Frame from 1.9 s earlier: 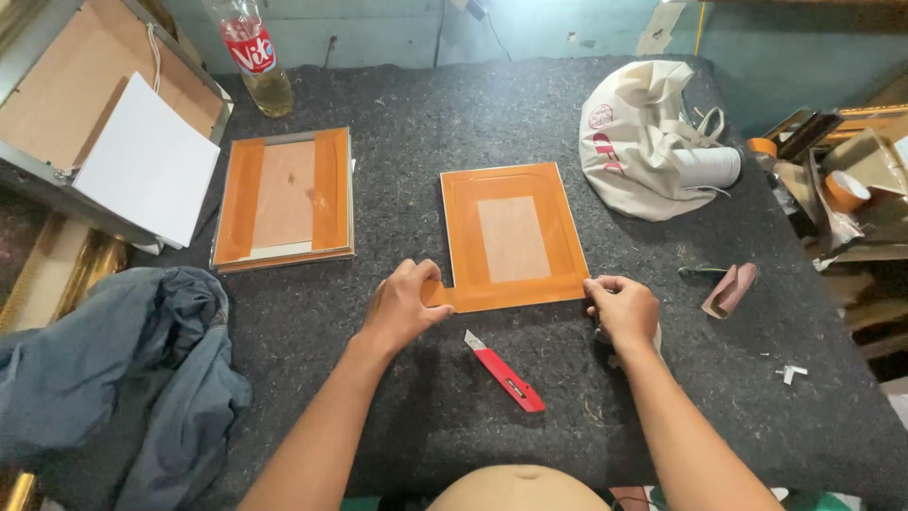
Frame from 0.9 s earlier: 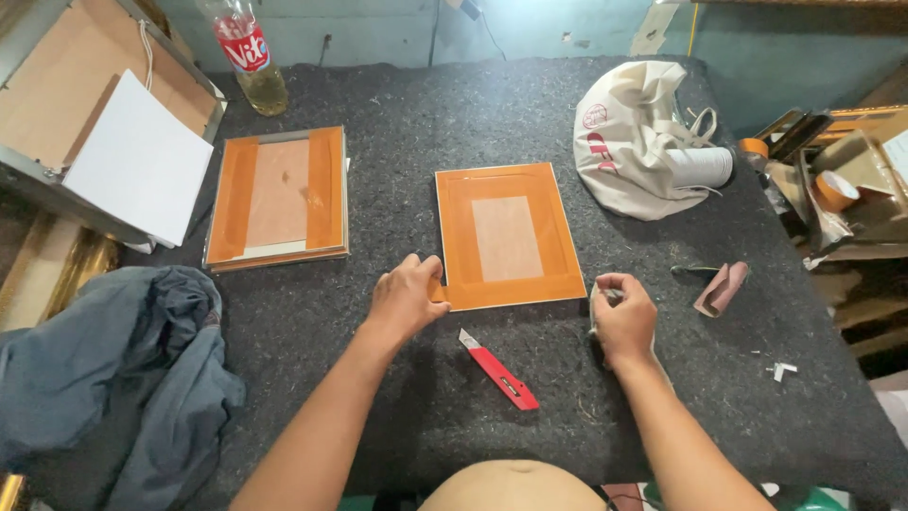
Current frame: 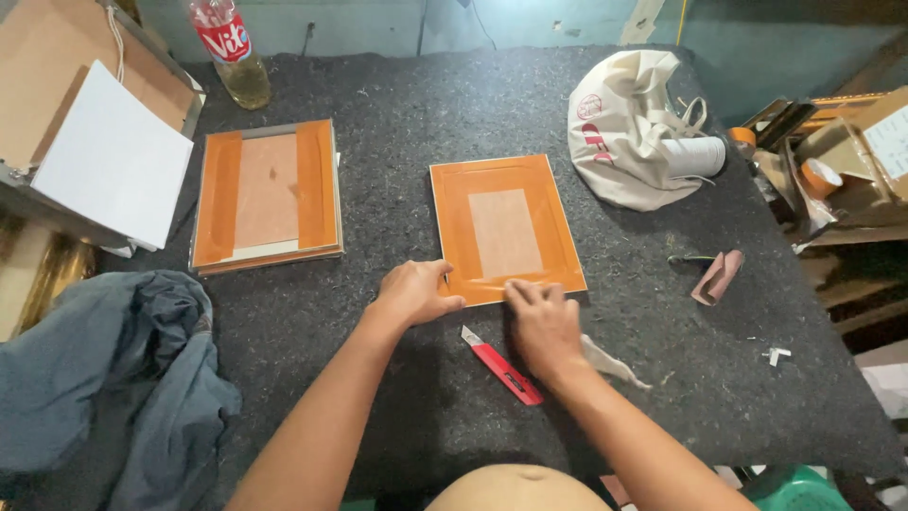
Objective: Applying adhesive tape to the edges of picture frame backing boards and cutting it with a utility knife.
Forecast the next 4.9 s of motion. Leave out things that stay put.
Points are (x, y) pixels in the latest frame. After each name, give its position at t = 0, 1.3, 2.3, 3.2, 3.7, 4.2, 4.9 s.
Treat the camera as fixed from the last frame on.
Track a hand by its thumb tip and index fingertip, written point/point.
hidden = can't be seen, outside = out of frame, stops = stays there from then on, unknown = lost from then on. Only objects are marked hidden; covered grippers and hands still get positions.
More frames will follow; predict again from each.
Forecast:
beige wiping rag: (592, 356) (613, 369) (547, 324) (653, 352) (652, 334) (666, 329) (651, 337)
left hand: (462, 302)/(449, 272) (455, 294)/(448, 272) (457, 296)/(450, 271) (458, 300)/(451, 289) (464, 311)/(453, 296) (459, 309)/(453, 294) (444, 281)/(448, 268)
right hand: (521, 319)/(507, 291) (556, 319)/(535, 290) (467, 298)/(452, 291) (589, 307)/(565, 288) (585, 284)/(566, 274) (599, 282)/(578, 267) (589, 313)/(565, 284)

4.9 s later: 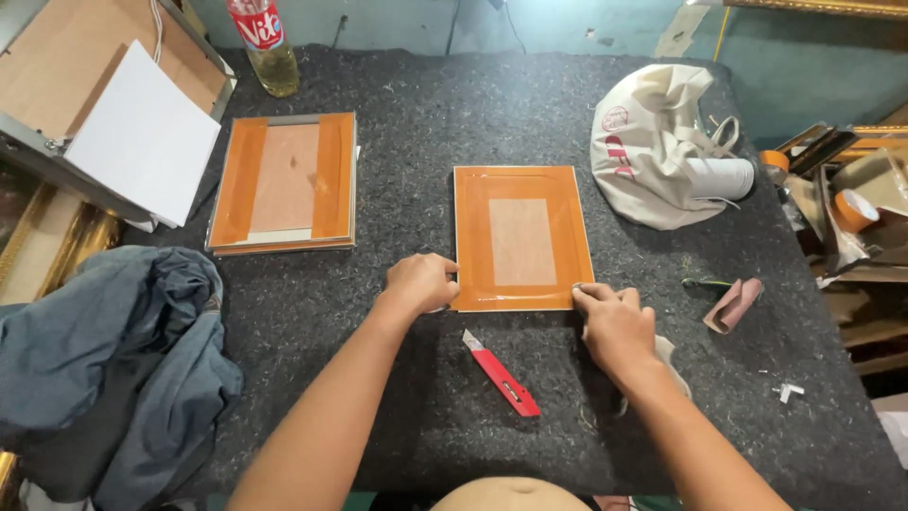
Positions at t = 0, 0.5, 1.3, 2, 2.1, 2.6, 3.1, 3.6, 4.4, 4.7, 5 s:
roll of orange adhesive tape: (436, 287) (433, 295) (441, 286) (441, 296) (442, 297) (441, 297) (440, 298) (442, 295) (454, 331) (510, 327) (449, 305)
red utility knife: (502, 376) (502, 376) (502, 376) (496, 370) (504, 359) (486, 335) (488, 332) (500, 381) (508, 387) stops
beige wiping rag: (657, 361) (551, 334) (657, 382) (658, 356) stops
left hand: (450, 283)/(456, 271) (454, 284)/(459, 276) (459, 276)/(459, 278) (463, 278)/(464, 279) (464, 277)/(465, 281) (464, 274)/(462, 282) (461, 277)/(460, 283) (462, 274)/(458, 279) (460, 358)/(452, 322) (514, 351)/(517, 311) (452, 325)/(462, 291)
right hand: (595, 330)/(573, 297) (479, 315)/(451, 291) (601, 336)/(589, 292) (486, 375)/(499, 354) (493, 361)/(502, 352) (475, 319)/(488, 318) (473, 316)/(488, 310) (480, 367)/(498, 365) (536, 311)/(536, 304) (530, 314)/(537, 305) (576, 270)/(577, 271)

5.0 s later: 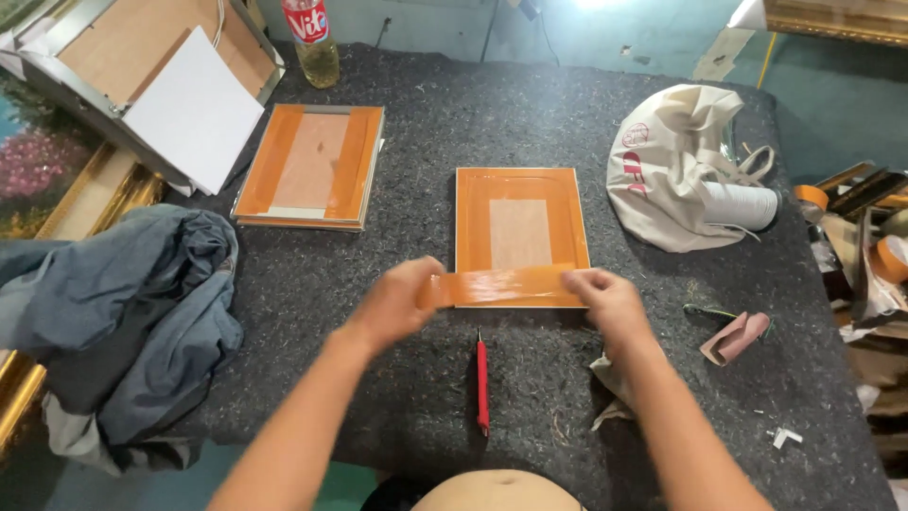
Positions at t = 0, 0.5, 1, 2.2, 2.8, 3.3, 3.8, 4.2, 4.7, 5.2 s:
roll of orange adhesive tape: (428, 292) (417, 269) (420, 268) (435, 268) (435, 252) (427, 249) (424, 260) (431, 263) (438, 264) (441, 261)
beige wiping rag: (616, 386) (616, 386) (616, 386) (616, 386) (616, 386) (616, 386) (616, 386) (616, 386) (612, 351) (577, 335)
left hand: (429, 311)/(443, 280) (434, 288)/(423, 257) (436, 288)/(426, 258) (454, 283)/(441, 259) (455, 263)/(443, 232) (447, 262)/(437, 228) (441, 277)/(432, 252) (444, 279)/(438, 256) (451, 279)/(451, 251) (451, 275)/(452, 258)
right hand: (557, 275)/(561, 278) (578, 275)/(597, 264) (571, 275)/(580, 279) (588, 260)/(602, 268) (565, 319)/(565, 279) (569, 322)/(568, 276) (568, 321)/(569, 275) (569, 321)/(570, 275) (593, 344)/(608, 312) (528, 293)/(525, 285)

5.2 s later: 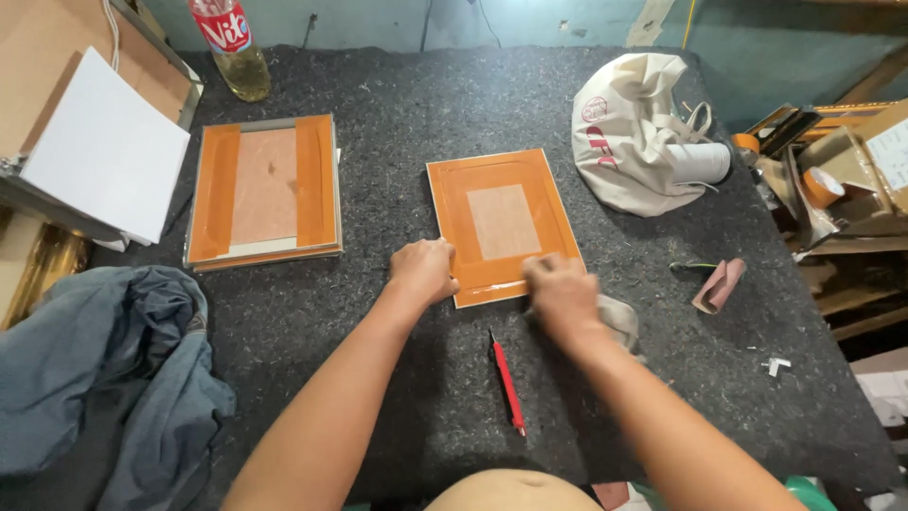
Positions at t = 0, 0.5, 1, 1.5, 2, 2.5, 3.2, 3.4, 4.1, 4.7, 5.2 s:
roll of orange adhesive tape: (438, 270) (438, 270) (438, 270) (436, 271) (437, 272) (434, 281) stops
red utility knife: (508, 383) (508, 383) (508, 383) (508, 383) (508, 383) (508, 383) (508, 383) (508, 383) (476, 317) (472, 312) (491, 362)
beige wiping rag: (607, 321) (612, 305) (611, 309) (551, 305) (556, 316) (553, 316) (618, 317) (610, 335) (626, 327) stops
left hand: (453, 283)/(448, 264) (454, 282)/(448, 266) (454, 281)/(449, 266) (450, 281)/(452, 259) (454, 281)/(453, 256) (453, 285)/(454, 259) (460, 274)/(453, 264) (453, 262)/(456, 259) (446, 261)/(453, 250) (444, 260)/(450, 239) (454, 270)/(453, 243)
right hand: (536, 285)/(529, 277) (567, 273)/(559, 254) (575, 281)/(562, 253) (491, 292)/(459, 271) (494, 314)/(462, 292) (488, 317)/(456, 299) (574, 288)/(558, 259) (592, 309)/(582, 274) (470, 305)/(483, 301) (462, 297)/(474, 293) (473, 344)/(486, 322)

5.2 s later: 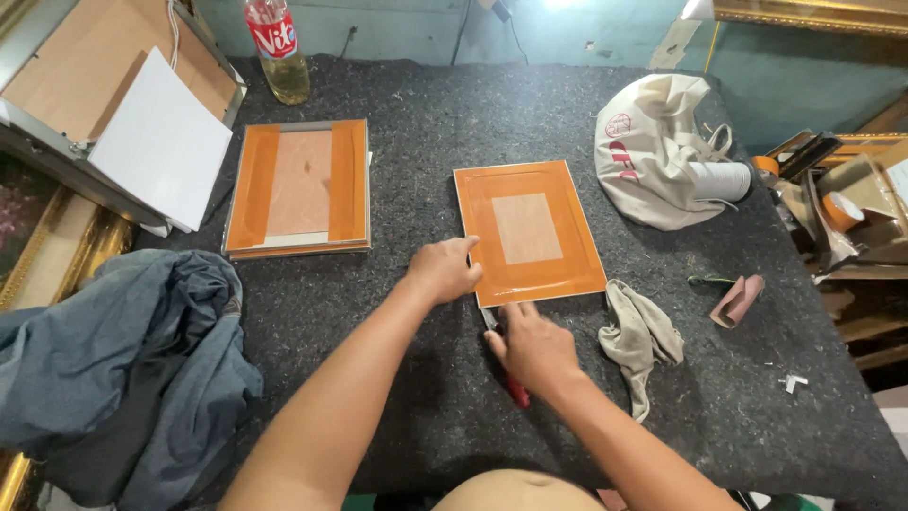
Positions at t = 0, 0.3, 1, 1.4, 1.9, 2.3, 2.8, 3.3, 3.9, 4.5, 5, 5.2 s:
picture frame with orange tape on all four edges: (526, 231) (526, 231) (528, 230) (523, 240) (555, 254) (512, 212) (420, 157) (361, 127) stops
picture frame with two orange taped sides: (298, 185) (298, 185) (298, 185) (298, 185) (298, 185) (298, 185) (298, 185) (299, 183) (309, 178) (419, 137) (438, 147) (438, 154)
picture frame with orange tape on all four edges: (297, 253) (297, 253) (297, 253) (297, 253) (297, 253) (297, 253) (297, 253) (301, 249) (311, 249) (411, 201) (432, 213) (435, 214)
roll of orange adhesive tape: (451, 280) (447, 288) (462, 280) (465, 296) (505, 314) (432, 316) (280, 290) (235, 195) (222, 180) (338, 117) (371, 164) (372, 167)
left hand: (477, 266)/(476, 242) (460, 305)/(443, 261) (448, 272)/(471, 278) (470, 298)/(486, 279) (501, 303)/(518, 308) (417, 311)/(439, 312) (254, 287)/(291, 283) (216, 185)/(235, 191) (215, 181)/(246, 194) (326, 111)/(344, 120) (356, 143)/(343, 166) (358, 138)/(347, 163)
right hand: (493, 338)/(506, 318) (509, 329)/(516, 299) (579, 264)/(582, 271) (550, 291)/(546, 311) (542, 330)/(534, 335) (541, 273)/(550, 281) (489, 212)/(492, 211) (354, 231)/(372, 225) (344, 209)/(344, 210) (467, 189)/(470, 183) (486, 189)/(488, 183) (489, 194)/(494, 190)

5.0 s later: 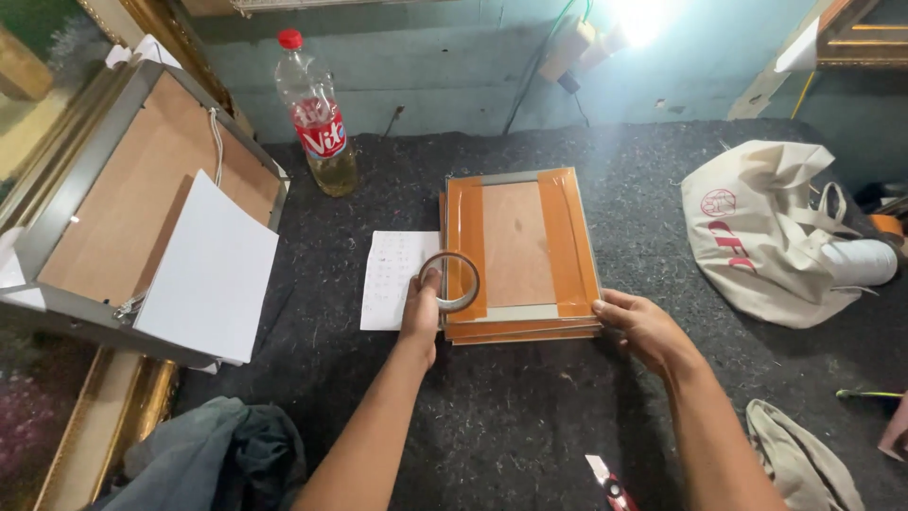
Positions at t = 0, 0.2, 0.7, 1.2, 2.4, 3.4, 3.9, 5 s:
picture frame with orange tape on all four edges: (522, 339) (522, 339) (532, 344) (420, 343) hidden hidden hidden hidden
picture frame with two orange taped sides: (516, 246) (518, 254) (521, 257) (429, 241) (411, 266) (442, 266) (577, 289) (651, 332)
picture frame with orange tape on all four edges: (521, 329) (526, 333) (530, 334) (439, 326) (428, 337) (410, 280) stops
roll of orange adhesive tape: (450, 281) (453, 287) (452, 268) (351, 265) (357, 348) (375, 342) (502, 368) (616, 427)
left hand: (436, 266)/(414, 278) (441, 263)/(420, 277) (447, 262)/(431, 278) (346, 262)/(331, 263) (339, 338)/(339, 327) (355, 336)/(353, 332) (492, 377)/(503, 362) (643, 443)/(609, 420)
right hand: (591, 306)/(585, 292) (594, 312)/(593, 298) (593, 294)/(591, 277) (491, 285)/(491, 264) (493, 314)/(501, 309) (520, 289)/(527, 283) (671, 331)/(669, 325) (787, 413)/(779, 392)

